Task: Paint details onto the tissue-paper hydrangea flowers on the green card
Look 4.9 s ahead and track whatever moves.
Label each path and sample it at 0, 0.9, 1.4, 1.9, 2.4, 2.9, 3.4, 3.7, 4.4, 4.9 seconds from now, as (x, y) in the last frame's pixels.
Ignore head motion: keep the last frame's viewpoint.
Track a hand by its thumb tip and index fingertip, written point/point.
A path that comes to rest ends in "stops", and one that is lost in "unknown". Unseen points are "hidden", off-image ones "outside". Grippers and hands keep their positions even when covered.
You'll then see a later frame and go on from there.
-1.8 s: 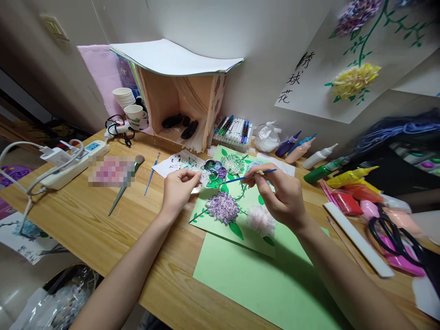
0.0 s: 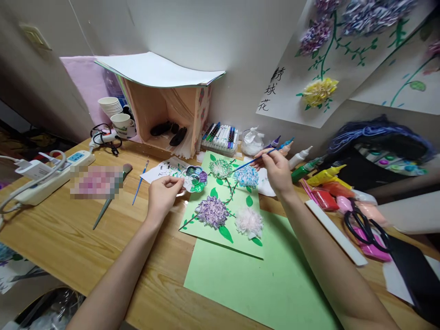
thin blue paintbrush: (256, 160) (254, 160) (254, 160) (254, 161) (255, 159) (257, 156) (234, 176) (232, 178) (229, 178) (229, 180)
small paint palette: (194, 179) (194, 179) (194, 179) (195, 179) (198, 181) (198, 181) (201, 183) stops
left hand: (186, 179)/(184, 182) (187, 179)/(184, 182) (187, 179)/(185, 182) (188, 179)/(185, 183) (189, 181)/(187, 184) (190, 181)/(187, 183) (194, 182)/(191, 186) stops
right hand: (261, 153)/(258, 156) (255, 157)/(251, 160) (255, 157)/(251, 159) (255, 157)/(251, 159) (257, 156)/(253, 158) (262, 153)/(257, 156) (241, 171)/(236, 177) (241, 173)/(235, 177) (237, 172)/(232, 177) (236, 175)/(231, 179)

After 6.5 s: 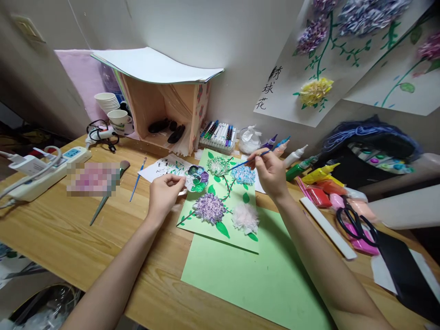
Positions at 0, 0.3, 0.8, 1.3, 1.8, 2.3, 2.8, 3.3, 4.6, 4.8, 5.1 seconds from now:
thin blue paintbrush: (249, 160) (237, 166) (236, 168) (239, 166) (226, 182) (219, 186) (224, 181) (247, 163) stops
right hand: (255, 157)/(249, 160) (241, 166)/(237, 168) (241, 167)/(236, 170) (245, 165)/(240, 168) (235, 182)/(227, 186) (228, 186)/(221, 190) (235, 177)/(228, 180) (252, 160)/(248, 163) stops

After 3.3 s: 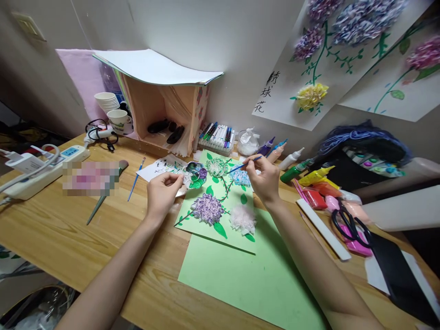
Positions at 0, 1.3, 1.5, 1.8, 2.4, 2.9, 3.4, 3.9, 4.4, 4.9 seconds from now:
thin blue paintbrush: (245, 164) (245, 163) (242, 164) (245, 163) (244, 164) (243, 162) (241, 163) (237, 168) stops
right hand: (250, 161)/(246, 164) (250, 160)/(245, 163) (247, 162)/(242, 165) (250, 161)/(245, 164) (249, 160)/(245, 164) (247, 161)/(242, 165) (246, 162)/(240, 165) (238, 168)/(233, 171) stops

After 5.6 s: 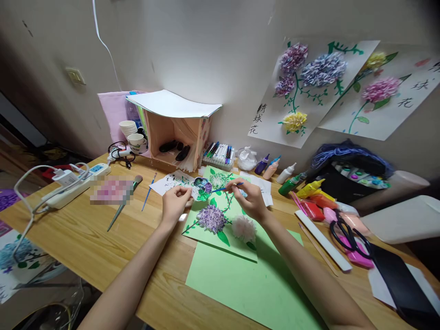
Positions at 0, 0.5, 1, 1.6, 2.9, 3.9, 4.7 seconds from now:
thin blue paintbrush: (225, 188) (224, 190) (231, 185) (236, 178) (230, 187) (224, 192) (223, 195)
right hand: (233, 187)/(227, 190) (230, 188)/(224, 192) (240, 181)/(234, 184) (241, 177)/(238, 179) (237, 186)/(231, 188) (231, 189)/(226, 193) (232, 194)/(226, 199)

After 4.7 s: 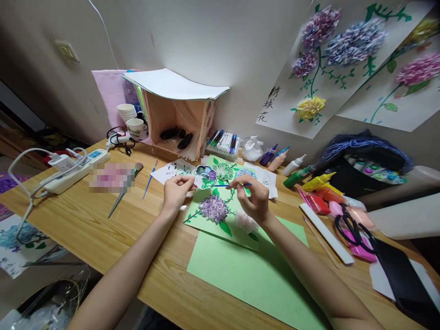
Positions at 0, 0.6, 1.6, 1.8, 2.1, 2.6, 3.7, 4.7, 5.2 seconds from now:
thin blue paintbrush: (228, 185) (236, 178) (243, 167) (242, 168) (241, 167) (237, 170) (292, 193) (312, 202) (372, 189)
small paint palette: (205, 176) (207, 177) (203, 179) (203, 179) (202, 179) (202, 179) (186, 166) (180, 169) (180, 169)
paint-stained white tissue: (266, 179) (266, 179) (266, 179) (266, 179) (266, 179) (266, 179) (266, 179) (275, 184) (304, 165)
left hand: (198, 177)/(194, 180) (199, 178)/(196, 181) (195, 178)/(192, 181) (195, 178)/(192, 181) (196, 178)/(193, 181) (195, 178)/(192, 181) (199, 161)/(196, 160) (287, 172)/(285, 167) (312, 157)/(300, 166)
right hand: (238, 185)/(231, 189) (246, 171)/(240, 176) (250, 166)/(245, 168) (248, 168)/(243, 169) (246, 169)/(241, 169) (243, 172)/(238, 173) (305, 199)/(294, 198) (325, 212)/(312, 208) (404, 197)/(369, 193)

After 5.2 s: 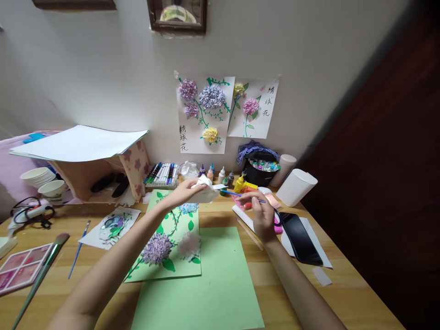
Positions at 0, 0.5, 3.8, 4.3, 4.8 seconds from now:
thin blue paintbrush: (241, 196) (225, 191) (214, 202) (228, 175) (222, 182)
paint-stained white tissue: (204, 191) (193, 202) hidden (202, 207) (208, 210)
left hand: (206, 184)/(207, 189) (194, 194)/(196, 187) unknown
right hand: (253, 198)/(241, 200) (237, 188)/(227, 192) (242, 230)/(224, 214) (229, 191)/(222, 184) (223, 195)/(226, 193)

